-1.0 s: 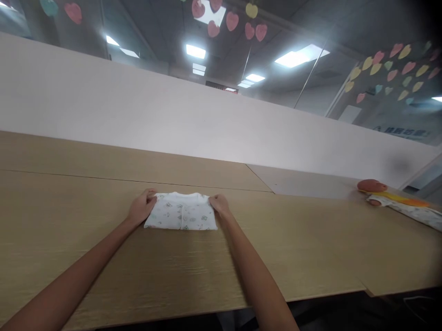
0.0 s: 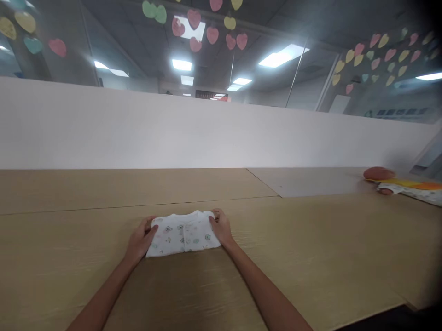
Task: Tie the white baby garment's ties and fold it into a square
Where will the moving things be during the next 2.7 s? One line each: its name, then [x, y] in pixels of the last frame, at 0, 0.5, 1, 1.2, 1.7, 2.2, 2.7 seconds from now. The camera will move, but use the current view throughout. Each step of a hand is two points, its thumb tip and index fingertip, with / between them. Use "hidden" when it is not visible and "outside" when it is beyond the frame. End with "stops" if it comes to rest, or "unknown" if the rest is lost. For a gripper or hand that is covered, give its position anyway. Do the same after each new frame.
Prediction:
left hand: [157, 224]/[156, 217] [158, 222]/[159, 216] [155, 223]/[160, 216] [153, 227]/[159, 220] [154, 225]/[156, 222] [155, 225]/[158, 222] [155, 223]/[153, 228]
right hand: [212, 216]/[211, 210] [214, 215]/[214, 210] [214, 216]/[212, 215] stops

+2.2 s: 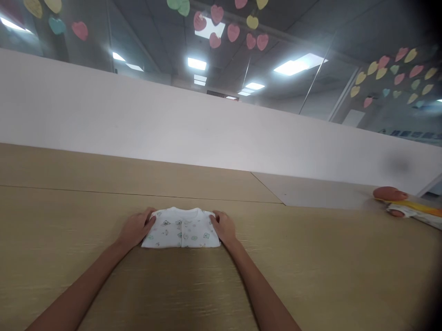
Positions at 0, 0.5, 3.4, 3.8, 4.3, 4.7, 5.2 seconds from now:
white patterned baby shirt: [182, 229] [180, 230] [181, 240] stops
left hand: [154, 216]/[156, 213] [154, 214]/[151, 218] [112, 199]/[109, 198] [184, 213]/[184, 214] [180, 211]/[183, 212] stops
right hand: [214, 215]/[212, 214] [212, 216]/[213, 217] [245, 201]/[242, 197] [189, 210]/[185, 210] [189, 211]/[185, 212] [189, 212]/[185, 207] [190, 212]/[186, 206]

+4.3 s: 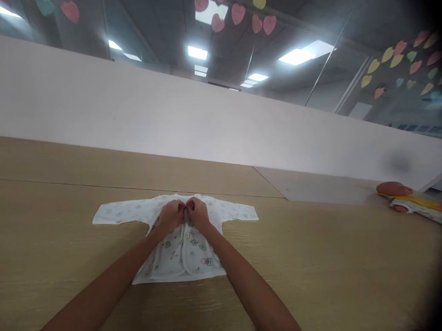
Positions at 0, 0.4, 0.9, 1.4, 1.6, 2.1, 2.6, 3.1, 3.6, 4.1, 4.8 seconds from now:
left hand: [182, 206]/[184, 207] [182, 206]/[185, 207] [183, 206]/[185, 204] [184, 205]/[188, 202] [186, 204]/[188, 200] [185, 215]/[189, 208] [185, 212]/[191, 205] [188, 209]/[194, 202] [191, 211]/[195, 204] [185, 236]/[195, 223] [185, 233]/[190, 221]
right hand: [191, 206]/[187, 207] [191, 207]/[187, 202] [192, 207]/[188, 201] [191, 206]/[188, 202] [192, 205]/[190, 202] [194, 220]/[191, 219] [195, 217]/[192, 218] [195, 216]/[194, 218] [195, 217]/[197, 222] [191, 240]/[195, 239] [192, 238]/[192, 237]

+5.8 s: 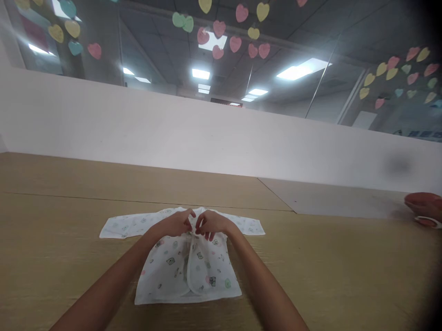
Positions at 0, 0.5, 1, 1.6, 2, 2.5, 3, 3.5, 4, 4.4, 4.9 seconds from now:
left hand: [192, 227]/[196, 219] [184, 219]/[190, 218] [188, 220]/[192, 219] [187, 221]/[191, 220] [187, 220]/[190, 219] [187, 219]/[190, 219] [187, 219]/[190, 219] [186, 220]/[191, 219] [186, 218]/[190, 217] stops
right hand: [196, 233]/[195, 233] [190, 221]/[190, 220] [196, 221]/[194, 219] [195, 221]/[191, 216] [194, 219]/[191, 216] [195, 219]/[190, 214] [196, 219]/[191, 214] [196, 218]/[190, 215] [195, 220]/[190, 213] [193, 220]/[193, 216] [194, 220]/[195, 216]

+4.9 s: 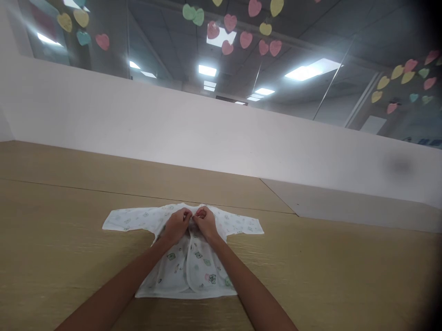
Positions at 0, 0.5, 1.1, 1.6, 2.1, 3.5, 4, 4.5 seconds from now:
left hand: [190, 213]/[192, 216] [187, 220]/[191, 215] [188, 233]/[193, 230] [189, 236]/[196, 227] [190, 232]/[195, 223] [191, 229]/[191, 215] [193, 228]/[193, 216] [190, 228]/[195, 217]
right hand: [196, 217]/[197, 214] [194, 223]/[192, 228] [198, 236]/[193, 237] [199, 233]/[193, 232] [200, 229]/[196, 229] [199, 231]/[193, 232] [197, 233]/[194, 233] [195, 233]/[193, 236]

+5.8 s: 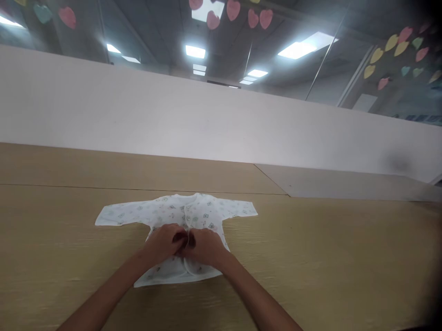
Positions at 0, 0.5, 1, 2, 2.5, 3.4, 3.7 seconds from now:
left hand: [181, 238]/[183, 244] [186, 235]/[189, 237] [188, 229]/[188, 233] [185, 229]/[187, 232] [185, 226]/[186, 229] [184, 231]/[186, 232] [182, 234]/[185, 236]
right hand: [183, 250]/[190, 247] [193, 238]/[194, 238] [193, 230]/[189, 228] [189, 229]/[186, 229] [188, 229]/[187, 231] [190, 231]/[190, 233] [194, 232]/[190, 235]

